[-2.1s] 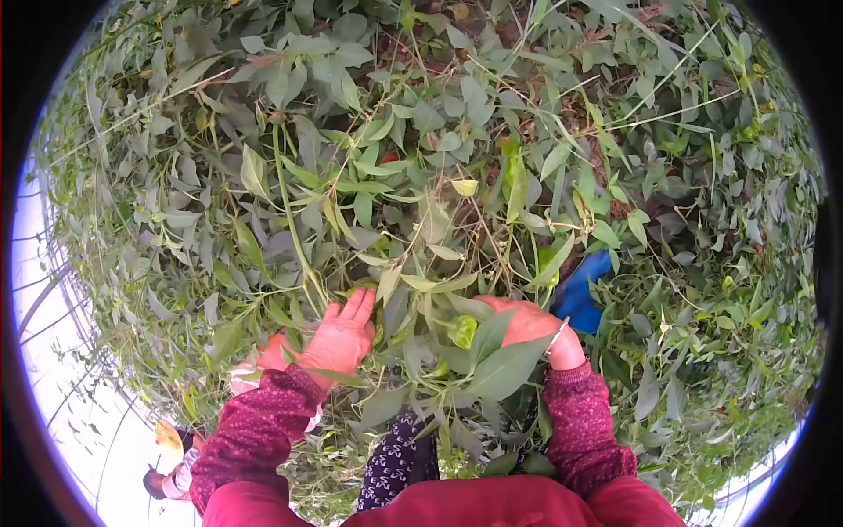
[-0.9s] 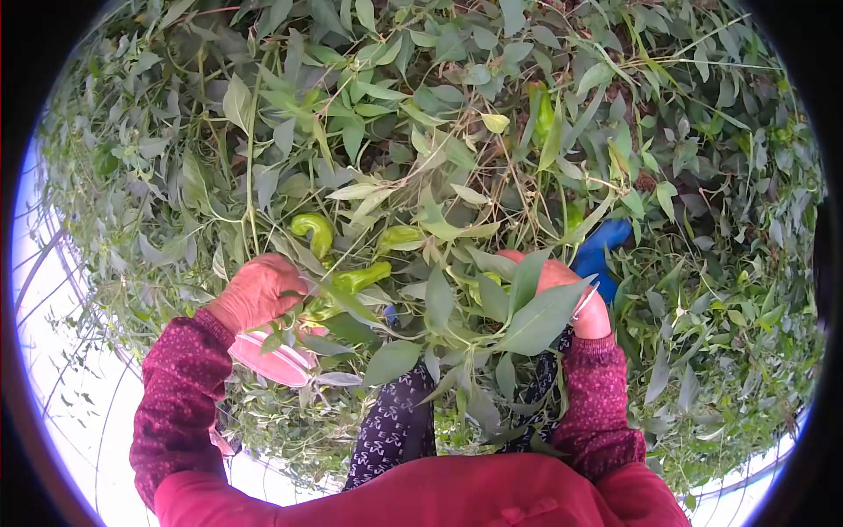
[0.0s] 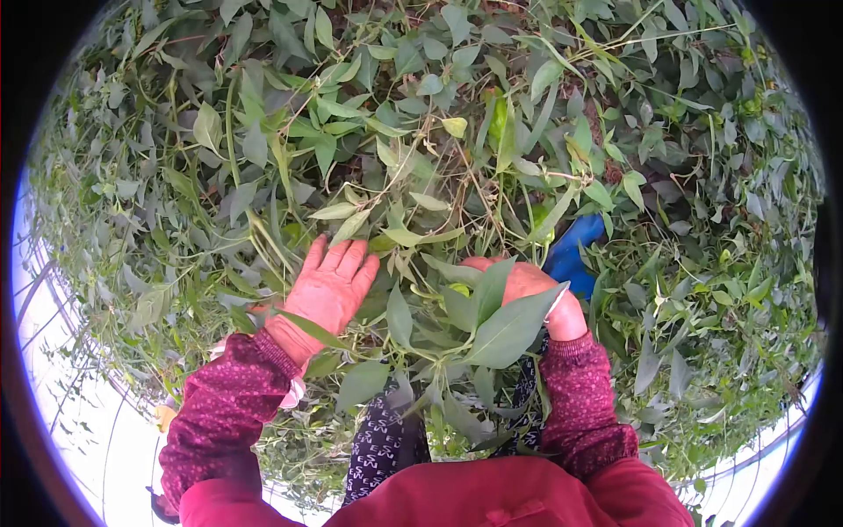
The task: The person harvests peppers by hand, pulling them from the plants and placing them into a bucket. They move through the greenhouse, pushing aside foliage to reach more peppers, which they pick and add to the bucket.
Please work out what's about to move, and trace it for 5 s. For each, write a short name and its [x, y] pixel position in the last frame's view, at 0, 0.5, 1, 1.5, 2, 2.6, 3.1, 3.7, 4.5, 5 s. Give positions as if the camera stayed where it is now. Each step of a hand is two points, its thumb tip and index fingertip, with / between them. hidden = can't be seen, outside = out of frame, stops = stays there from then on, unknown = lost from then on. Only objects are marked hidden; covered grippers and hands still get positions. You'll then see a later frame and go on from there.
bunch of green peppers: [458, 291] hidden hidden hidden [464, 293] [578, 240] [598, 240] [682, 252] hidden [233, 401]
left hand: [352, 289]/[373, 257] [402, 226]/[396, 226] [427, 201]/[423, 210] [419, 211]/[414, 202] [428, 207]/[417, 190] [436, 236]/[414, 182] [509, 284]/[530, 196] [644, 243]/[678, 169] unknown
right hand: [483, 313]/[468, 268] [494, 316]/[482, 277] [493, 321]/[484, 280] [480, 318]/[486, 293] [484, 310]/[464, 254] [607, 256]/[567, 191] [649, 273]/[583, 180] [722, 293]/[711, 197] unknown

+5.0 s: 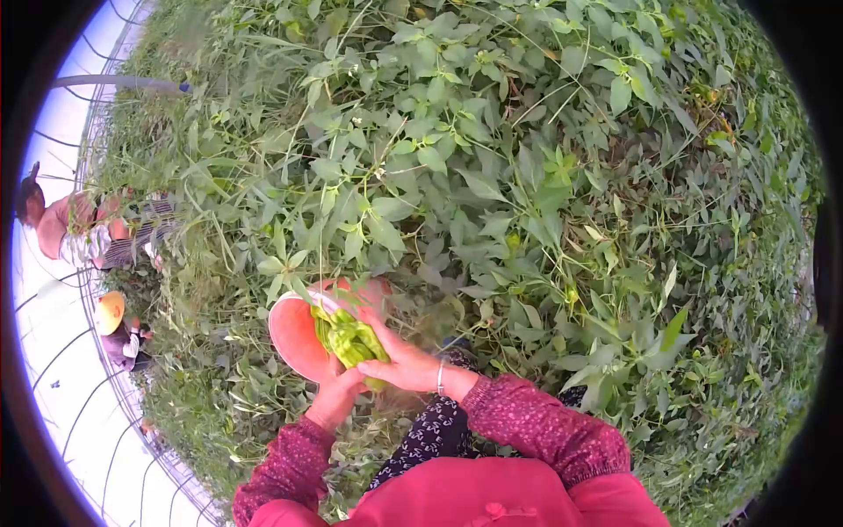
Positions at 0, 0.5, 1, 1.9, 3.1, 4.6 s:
bunch of green peppers: [350, 340] [319, 319] [330, 335] stops
left hand: [363, 366]/[358, 338] [327, 332]/[328, 327] [300, 219]/[295, 214] [302, 224]/[300, 224] [292, 298]/[293, 292] [581, 277]/[588, 245]
right hand: [362, 366]/[372, 310] [406, 355]/[403, 338] [481, 366]/[481, 356] [478, 365]/[476, 359] [500, 364]/[497, 357] [601, 316]/[626, 289]

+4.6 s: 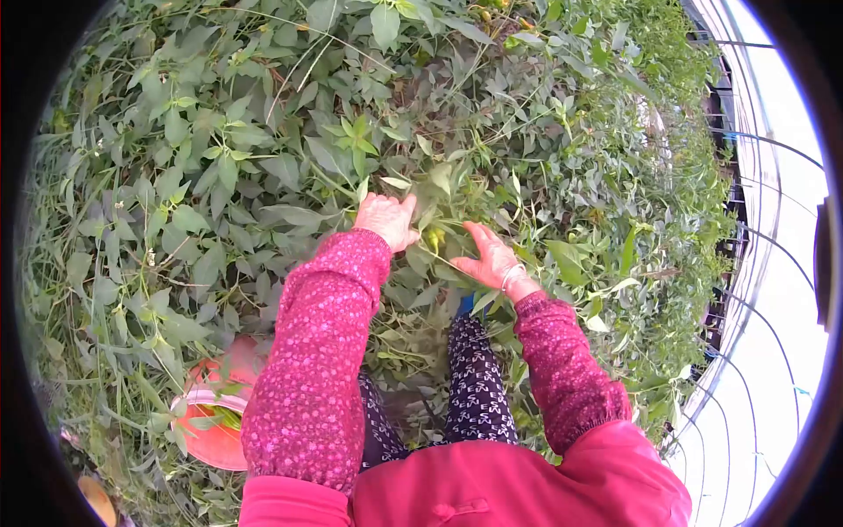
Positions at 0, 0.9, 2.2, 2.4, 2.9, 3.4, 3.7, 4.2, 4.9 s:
bunch of green peppers: hidden hidden hidden hidden hidden hidden [429, 58] [420, 78] [400, 127]
left hand: [414, 238]/[406, 202] [251, 314]/[254, 305] [374, 180]/[383, 184] [446, 76]/[446, 78] [400, 71]/[400, 70] [419, 42]/[414, 44] [430, 45]/[424, 44] [444, 97]/[441, 93] [401, 60]/[405, 57]
right hand: [456, 262]/[468, 223] [557, 327]/[553, 307] [374, 160]/[370, 155] [362, 172]/[357, 167] [348, 165]/[337, 166] [397, 128]/[390, 128] [376, 140]/[369, 142] [368, 139]/[358, 143] [398, 113]/[389, 116]

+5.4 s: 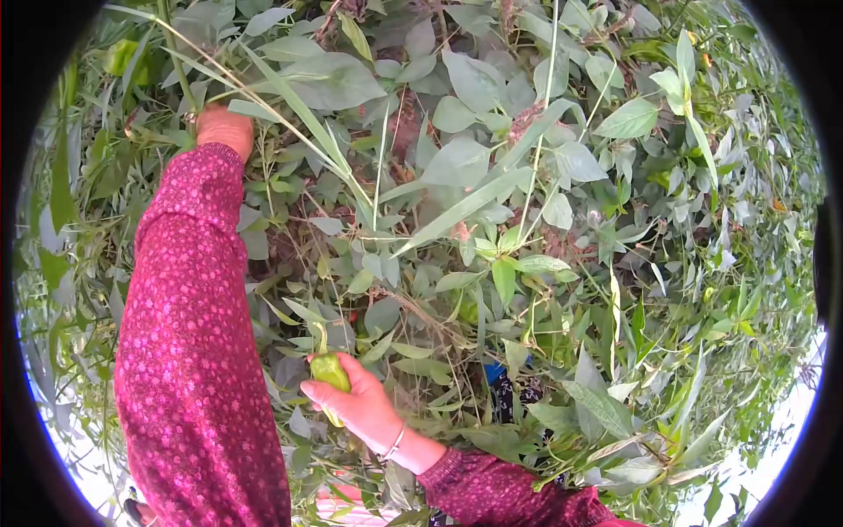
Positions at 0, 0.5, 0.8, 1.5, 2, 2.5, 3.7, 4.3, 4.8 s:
bunch of green peppers: [329, 379] [326, 380] [325, 393] [331, 402] [339, 371] [337, 368] [313, 398] [311, 406] [300, 421]
left hand: [235, 131]/[233, 123] [270, 136]/[262, 127] [305, 171]/[304, 147] [286, 383]/[222, 314] [318, 430]/[294, 379] [101, 96]/[113, 30] unknown
right hand: [306, 388]/[308, 362] [302, 387]/[305, 364] [305, 397]/[304, 367] [313, 400]/[319, 361] [329, 374]/[346, 324] [324, 364]/[342, 322] [317, 399]/[304, 335] [335, 415]/[311, 345] [315, 416]/[291, 364]

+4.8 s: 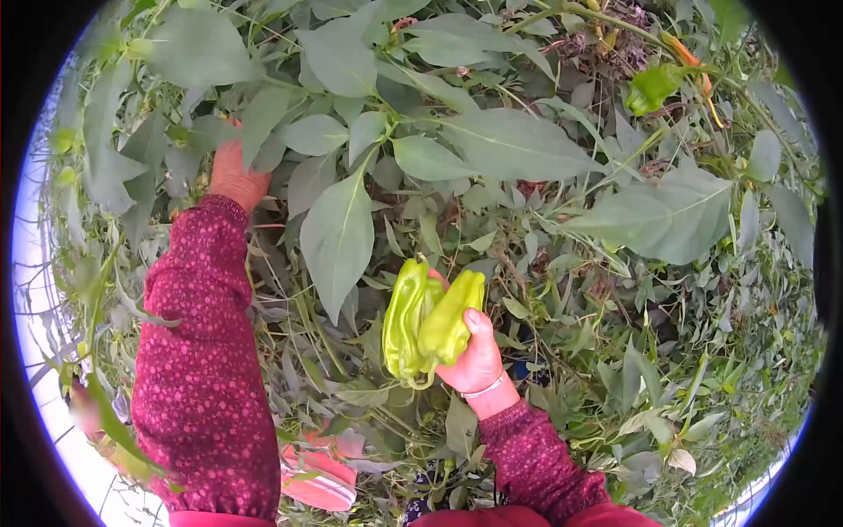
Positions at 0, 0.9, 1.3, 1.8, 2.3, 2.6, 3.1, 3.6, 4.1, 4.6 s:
bunch of green peppers: [428, 323] [395, 334] [398, 346] [397, 341] [432, 324] [423, 326] [409, 331] [395, 335] stops
left hand: [270, 174]/[265, 141] [218, 357]/[209, 339] [155, 335]/[158, 334] [221, 359]/[218, 352] [414, 47]/[410, 27] [540, 136]/[547, 107] [524, 173]/[543, 135] [324, 101]/[292, 76] [353, 210]/[348, 191] [310, 168]/[296, 143]
right hand: [475, 309]/[429, 276] [427, 316]/[396, 298] [420, 331]/[396, 307] [420, 328]/[395, 303] [432, 319]/[406, 305] [430, 335]/[411, 324] [403, 337]/[396, 322] [404, 320]/[396, 307] [397, 324]/[395, 308] [397, 322]/[394, 307]

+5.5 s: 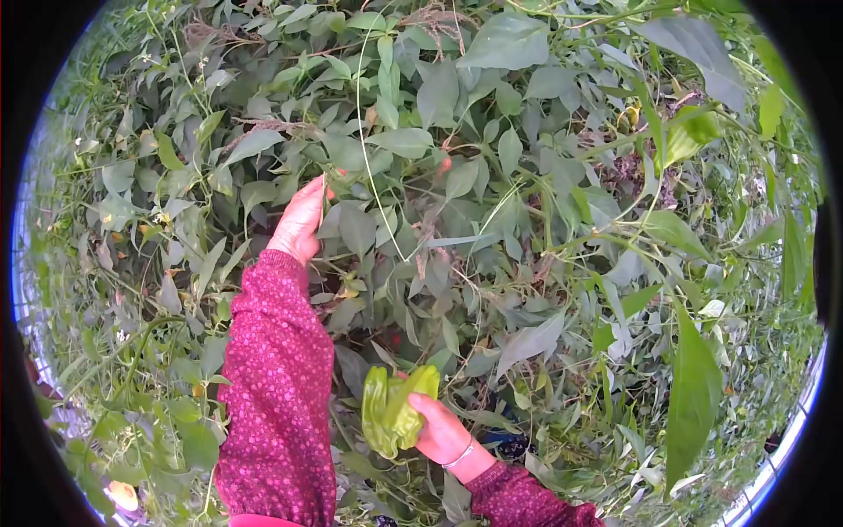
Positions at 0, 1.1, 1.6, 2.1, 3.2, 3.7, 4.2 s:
bunch of green peppers: [396, 410] [400, 407] [395, 411] [400, 417] [473, 400] [472, 398] [483, 437]
left hand: [330, 182]/[339, 178] [268, 187]/[275, 178] [306, 185]/[322, 186] [303, 232]/[304, 209] [714, 176]/[704, 119] [734, 155]/[717, 132] [768, 233]/[744, 208]
right hand: [412, 395]/[397, 378] [414, 395]/[398, 381] [410, 398]/[393, 394] [413, 403]/[393, 399] [484, 383]/[455, 376] [488, 381]/[456, 374] [501, 429]/[474, 419]

